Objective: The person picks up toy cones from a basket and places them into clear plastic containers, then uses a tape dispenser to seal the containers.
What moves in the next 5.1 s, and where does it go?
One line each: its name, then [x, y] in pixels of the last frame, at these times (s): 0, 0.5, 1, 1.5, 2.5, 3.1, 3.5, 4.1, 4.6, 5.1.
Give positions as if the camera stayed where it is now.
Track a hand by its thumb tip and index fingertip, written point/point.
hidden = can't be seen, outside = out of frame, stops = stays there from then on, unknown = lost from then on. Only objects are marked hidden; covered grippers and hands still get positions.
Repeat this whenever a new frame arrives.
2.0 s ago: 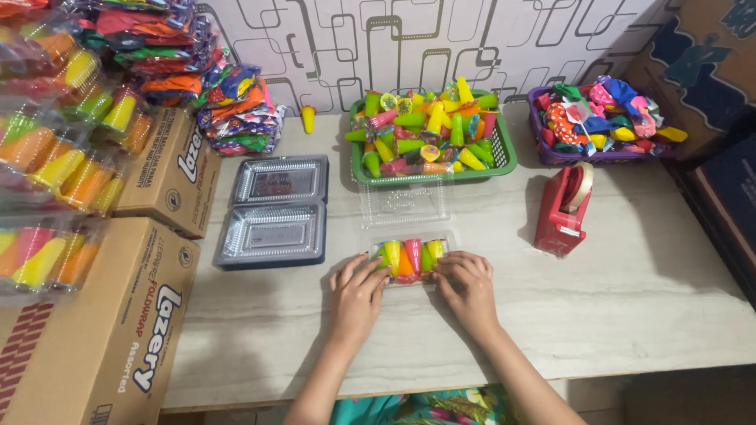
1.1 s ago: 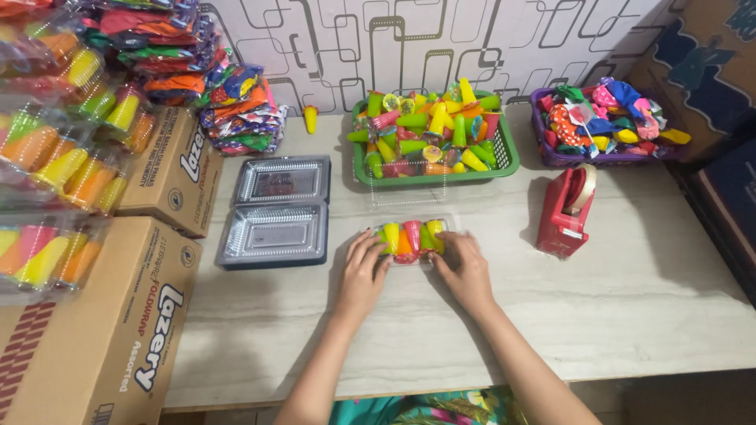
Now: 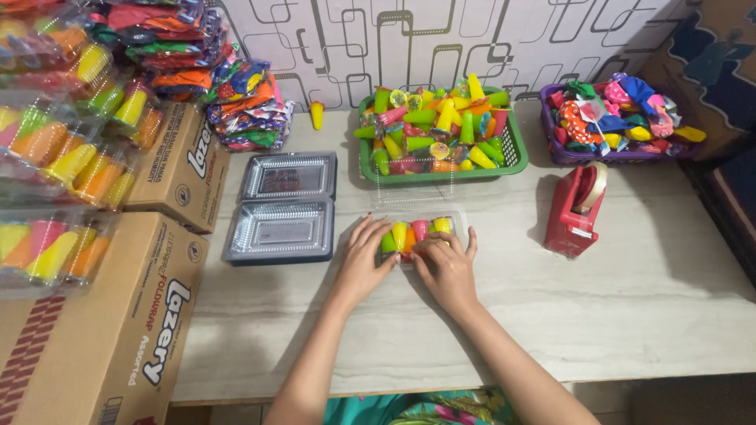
left hand: [399, 257]/[394, 224] [386, 257]/[394, 252] [386, 259]/[393, 250] [385, 260]/[392, 250] [390, 255]/[394, 245] [452, 189]/[458, 176] [472, 154]/[475, 146] [478, 151]/[484, 144] [474, 150]/[483, 140] [471, 152]/[482, 142]
right hand: [413, 255]/[415, 251] [437, 258]/[434, 249] [441, 252]/[441, 242] [444, 250]/[444, 244] [450, 248]/[450, 241] [515, 190]/[515, 181] [507, 161]/[507, 154] [500, 159]/[503, 155] [508, 156]/[512, 153] [499, 154]/[504, 153]

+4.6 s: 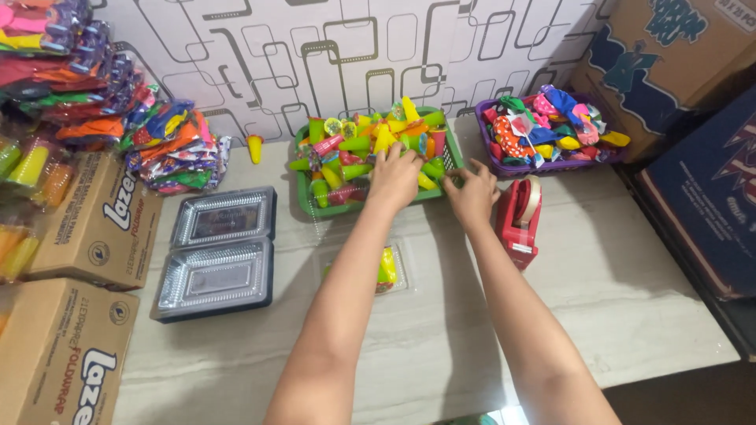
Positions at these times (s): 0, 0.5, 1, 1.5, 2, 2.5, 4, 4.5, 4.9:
green toy cone: [432, 171] [432, 170] [438, 167] [436, 165] [414, 230] [389, 249] [395, 270] stops
left hand: [412, 177]/[420, 166] [409, 179]/[418, 168] [413, 180]/[421, 163] [426, 172]/[427, 147] [405, 248]/[403, 226] [387, 265]/[385, 266] [368, 301]/[379, 290] [338, 306]/[337, 289] [331, 310]/[333, 292]
right hand: [445, 180]/[449, 176] [439, 177]/[444, 175] [450, 168]/[456, 166] [454, 169]/[456, 160] [435, 226]/[434, 216] [394, 286]/[395, 261] [408, 287]/[401, 280] [407, 287]/[402, 275] [404, 285]/[394, 280]

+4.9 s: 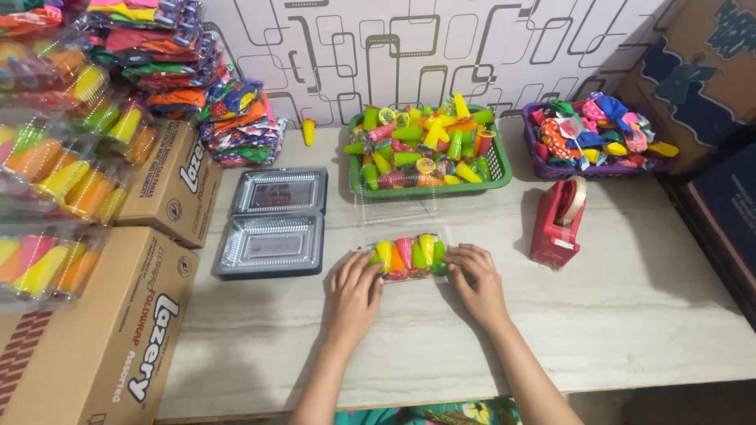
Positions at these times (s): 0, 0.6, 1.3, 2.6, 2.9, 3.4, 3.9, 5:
left hand: [380, 281]/[383, 265] [370, 284]/[385, 269] [380, 282]/[388, 267] [394, 270]/[393, 241] [395, 271]/[390, 238] [394, 276]/[388, 242] [385, 277]/[376, 249] [376, 280]/[378, 263]
right hand: [450, 265]/[441, 259] [449, 268]/[443, 263] [439, 276]/[432, 264] [415, 259]/[411, 251] [417, 260]/[412, 250] [416, 260]/[410, 250] [437, 256]/[435, 239] [444, 256]/[443, 246]

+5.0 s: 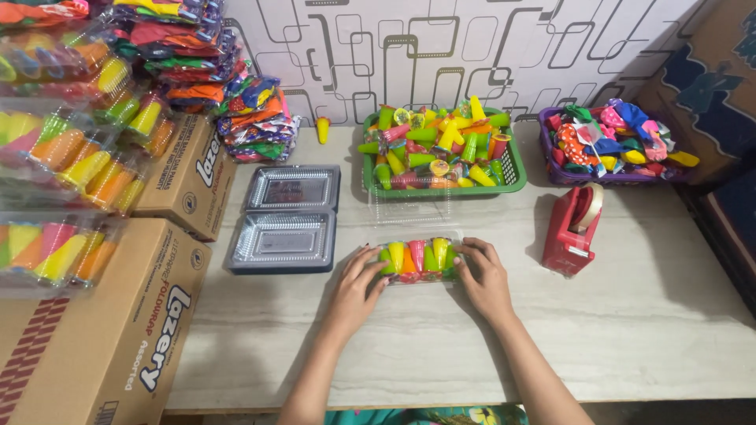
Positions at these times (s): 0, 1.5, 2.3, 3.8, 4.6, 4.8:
left hand: [386, 280]/[389, 263] [382, 233]/[380, 212] [351, 222]/[352, 198] [397, 273]/[404, 264] [433, 292]/[438, 287] [431, 281]/[435, 283]
right hand: [456, 259]/[454, 248] [466, 223]/[465, 210] [490, 210]/[469, 204] [466, 264]/[462, 248] [470, 264]/[465, 254] [470, 264]/[467, 252]

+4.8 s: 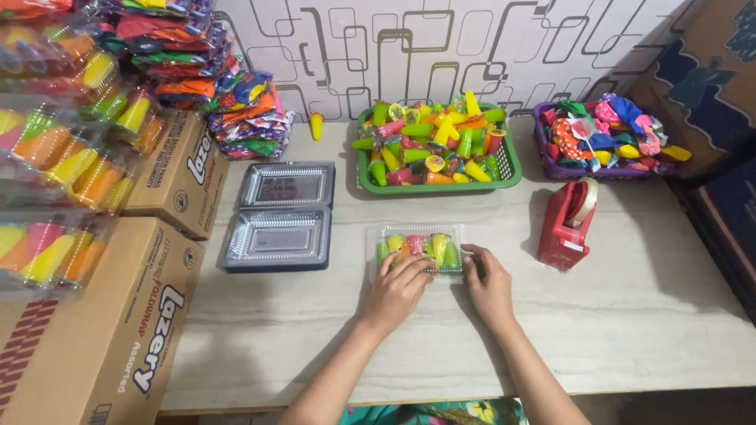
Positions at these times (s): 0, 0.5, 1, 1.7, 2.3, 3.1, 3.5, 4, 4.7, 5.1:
clear plastic container with toy cones: [419, 250] [428, 235] [428, 219] stops
green toy cone: [451, 253] [458, 239] [458, 221] [459, 220] stops
left hand: [428, 278]/[432, 280] [435, 259]/[438, 263] [435, 243]/[439, 247] [447, 245]/[450, 243] [451, 243]/[452, 243] [455, 240]/[459, 242] stops
right hand: [467, 260]/[464, 248] [475, 261]/[474, 246] [474, 243]/[477, 228] [476, 242]/[481, 228] [476, 240]/[481, 225] [476, 241]/[481, 229] [481, 242]/[484, 232] [561, 272]/[559, 266] [578, 239]/[578, 244] [576, 237]/[579, 243]

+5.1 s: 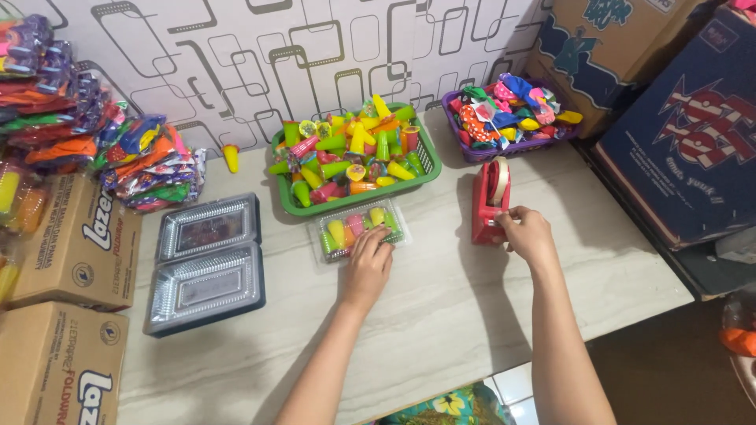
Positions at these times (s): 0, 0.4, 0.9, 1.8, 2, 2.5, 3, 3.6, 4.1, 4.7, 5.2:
right hand: [497, 216]/[502, 219] [489, 216]/[494, 222] [499, 212]/[501, 217] [504, 224]/[502, 226] [503, 228]/[500, 229] [500, 232]/[500, 235] [496, 231]/[498, 235] [498, 233]/[501, 236] [499, 237]/[500, 239] [464, 255]/[465, 255] [408, 244]/[411, 247]

